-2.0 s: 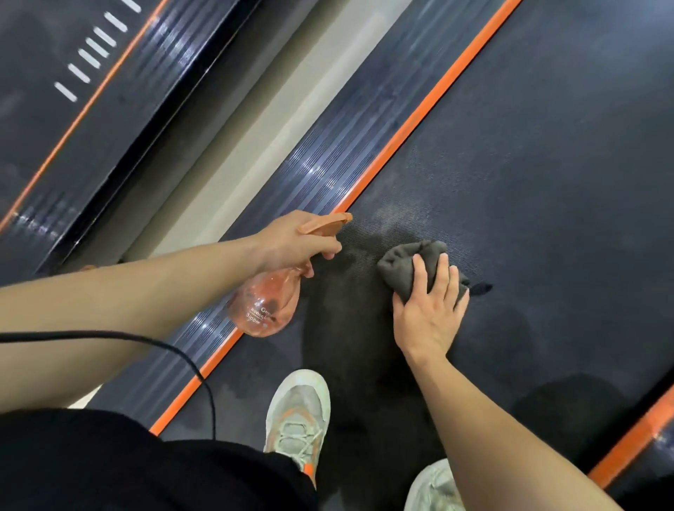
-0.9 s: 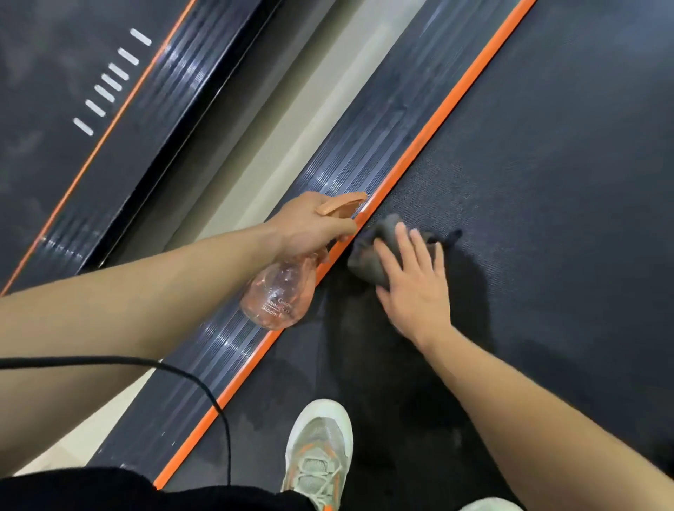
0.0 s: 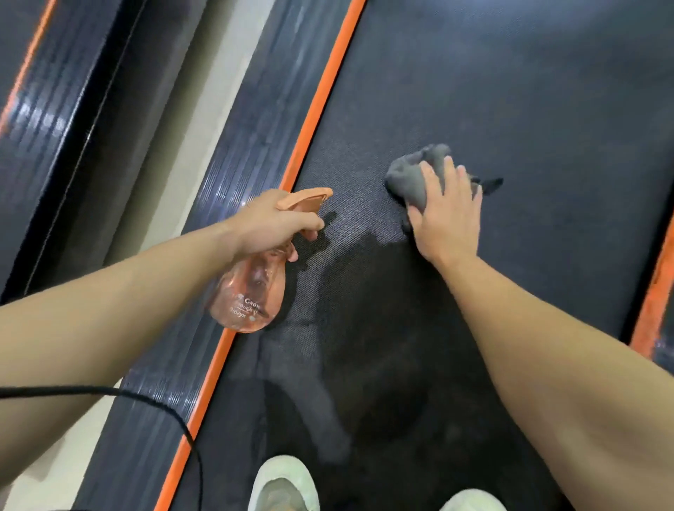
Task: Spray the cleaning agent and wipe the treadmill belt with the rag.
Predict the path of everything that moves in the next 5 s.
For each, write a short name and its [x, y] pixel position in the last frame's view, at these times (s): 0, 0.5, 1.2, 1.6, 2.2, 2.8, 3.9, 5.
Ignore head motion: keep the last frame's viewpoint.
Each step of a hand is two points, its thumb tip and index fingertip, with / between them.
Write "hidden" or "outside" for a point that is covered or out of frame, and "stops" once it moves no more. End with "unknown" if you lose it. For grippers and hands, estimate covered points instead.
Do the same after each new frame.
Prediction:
pink translucent spray bottle: [258, 276] [372, 225] [467, 277] [443, 314] [435, 347] [453, 358] [434, 327] [480, 305]
dark gray rag: [425, 179] [519, 216] [525, 343] [509, 389] [482, 421] [481, 424] [554, 337] [557, 351]
left hand: [323, 228]/[319, 216] [451, 195]/[434, 194] [560, 305]/[531, 296] [514, 338]/[507, 338] [508, 376]/[489, 366] [532, 385]/[514, 374] [520, 325]/[501, 308] [568, 309]/[555, 303]
right hand: [409, 208]/[425, 168] [503, 244]/[526, 206] [496, 361]/[531, 327] [470, 403]/[520, 379] [445, 434]/[497, 413] [442, 441]/[497, 418] [528, 361]/[570, 328] [522, 372]/[570, 346]

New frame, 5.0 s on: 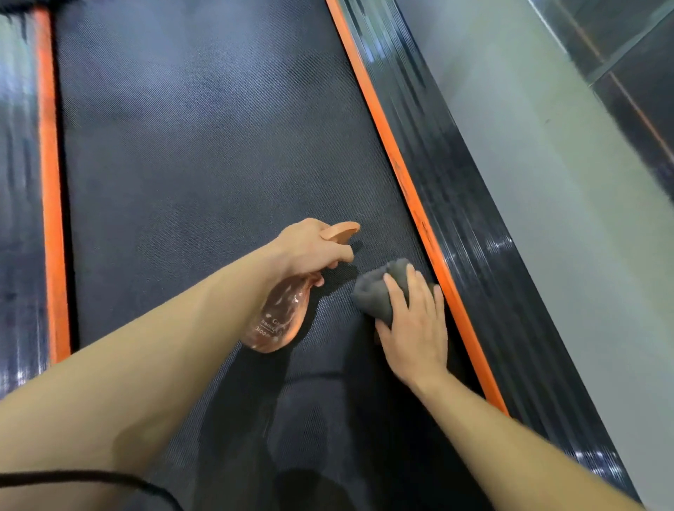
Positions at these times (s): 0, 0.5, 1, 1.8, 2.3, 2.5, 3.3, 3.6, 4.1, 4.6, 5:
pink translucent spray bottle: [288, 300] [281, 327] [297, 332] [324, 361] [316, 429] [315, 467] outside outside outside outside outside
dark gray rag: [386, 290] [399, 316] [396, 304] [435, 412] [438, 424] [440, 428] outside outside [417, 494] outside [315, 510]
left hand: [350, 256]/[338, 258] [348, 284]/[337, 285] [374, 299]/[367, 298] [400, 348]/[388, 346] [403, 400]/[394, 398] [399, 419]/[388, 420] outside outside outside outside outside
right hand: [379, 326]/[390, 280] [388, 358]/[408, 309] [398, 338]/[406, 295] [430, 454]/[437, 390] [433, 460]/[447, 411] [435, 466]/[449, 414] outside outside outside/[417, 491] outside outside/[301, 509]

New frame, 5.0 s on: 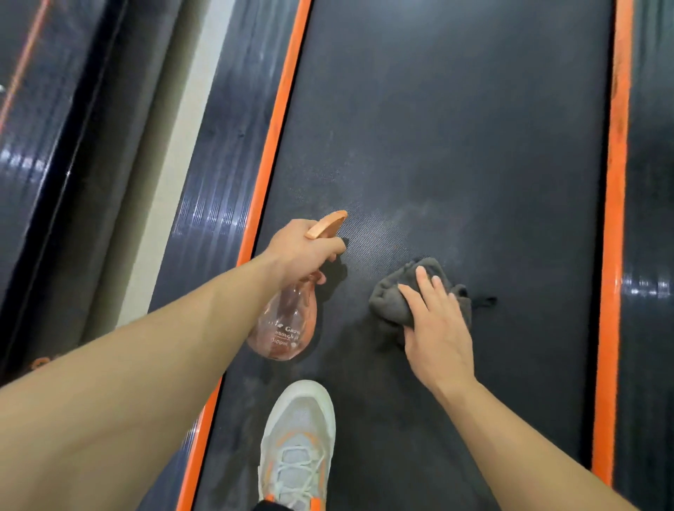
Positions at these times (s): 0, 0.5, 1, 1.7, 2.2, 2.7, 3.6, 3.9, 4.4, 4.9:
pink translucent spray bottle: [290, 310] [269, 294] [232, 301] [213, 346] [220, 388] [205, 371] [291, 336] [340, 323] [353, 293] [329, 303]
dark gray rag: [414, 294] [390, 262] [323, 176] [299, 298] [335, 315] [286, 262] [415, 331] [415, 332] [431, 226] [432, 231]
left hand: [340, 247]/[331, 253] [321, 234]/[310, 240] [269, 228]/[267, 227] [254, 265]/[251, 268] [261, 302]/[252, 316] [237, 288]/[234, 286] [348, 280]/[334, 285] [400, 270]/[388, 273] [402, 236]/[386, 244] [382, 249]/[369, 254]
right hand: [411, 327]/[405, 288] [384, 294]/[385, 256] [321, 208]/[323, 170] [310, 328]/[287, 290] [333, 352]/[328, 306] [286, 299]/[271, 261] [407, 369]/[414, 318] [404, 369]/[415, 318] [410, 256]/[422, 215] [421, 263]/[436, 221]

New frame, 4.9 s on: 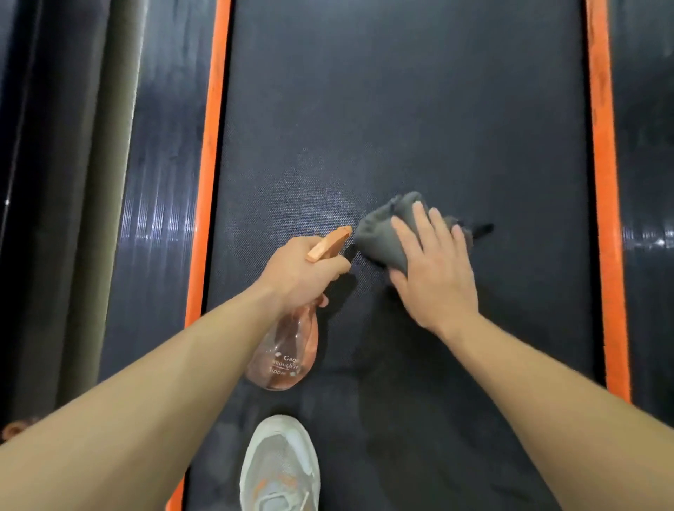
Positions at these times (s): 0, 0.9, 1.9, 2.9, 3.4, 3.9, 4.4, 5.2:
pink translucent spray bottle: [289, 335] [219, 454] outside outside outside outside outside outside
dark gray rag: [400, 232] [398, 334] [403, 416] [242, 399] outside outside outside outside
left hand: [342, 264]/[329, 270] [276, 363]/[270, 367] [277, 428]/[271, 440] [151, 449]/[168, 451] [161, 500]/[171, 493] outside outside outside
right hand: [393, 269]/[403, 220] [385, 371]/[387, 312] [384, 462]/[397, 394] [257, 436]/[221, 388] outside outside outside outside

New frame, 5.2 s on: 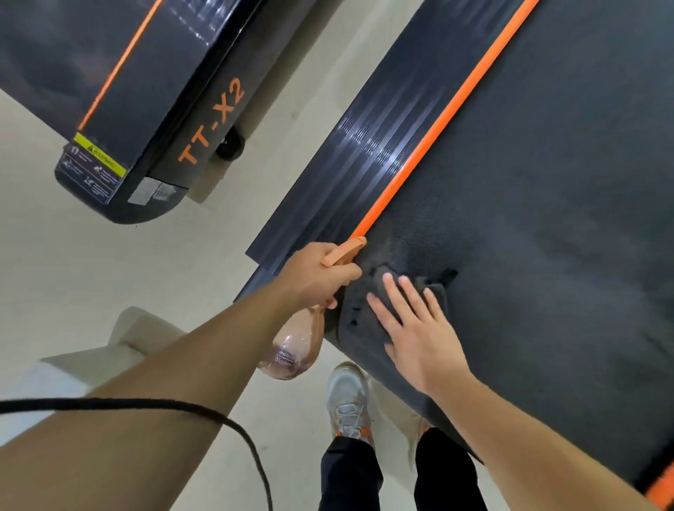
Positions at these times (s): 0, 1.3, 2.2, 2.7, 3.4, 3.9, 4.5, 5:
pink translucent spray bottle: [298, 331] [406, 325] [443, 306] [414, 302] [381, 299] [444, 379] [494, 406] [470, 383]
dark gray rag: [392, 303] [501, 347] [514, 321] [467, 306] [512, 198] [499, 402] [532, 452] [572, 394]
left hand: [352, 271]/[342, 277] [486, 299]/[473, 297] [531, 272]/[493, 265] [486, 261]/[458, 254] [455, 264]/[441, 265] [529, 355]/[504, 347] [579, 395]/[568, 392] [548, 362]/[534, 359]
right hand: [385, 344]/[375, 290] [473, 382]/[506, 334] [511, 362]/[502, 307] [455, 346]/[446, 296] [493, 227]/[513, 181] [474, 442]/[492, 388] [502, 492]/[531, 441] [551, 426]/[568, 383]

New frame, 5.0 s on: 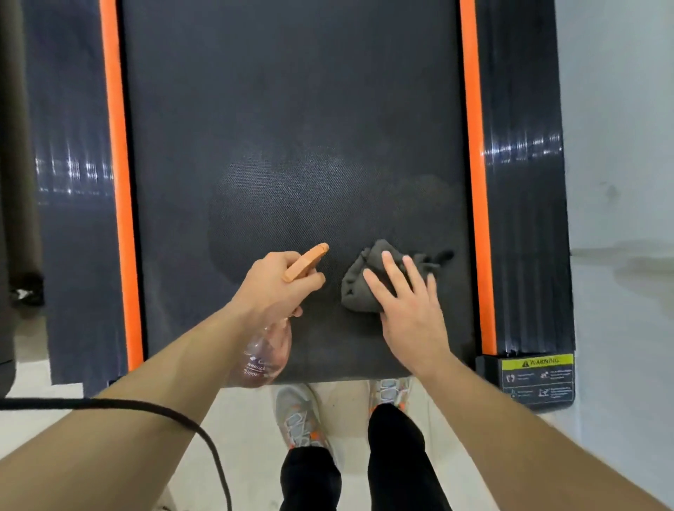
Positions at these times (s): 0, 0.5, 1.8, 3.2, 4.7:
pink translucent spray bottle: [266, 341] [274, 298] [327, 301] [265, 311] [306, 418]
dark gray rag: [383, 276] [369, 263] [421, 342] [389, 207] [417, 429]
left hand: [316, 276]/[311, 281] [321, 235]/[308, 245] [392, 258]/[380, 260] [337, 264]/[328, 270] [381, 388]/[367, 385]
right hand: [390, 311]/[371, 271] [369, 305]/[353, 257] [403, 383]/[412, 331] [381, 234]/[377, 195] [411, 450]/[420, 416]

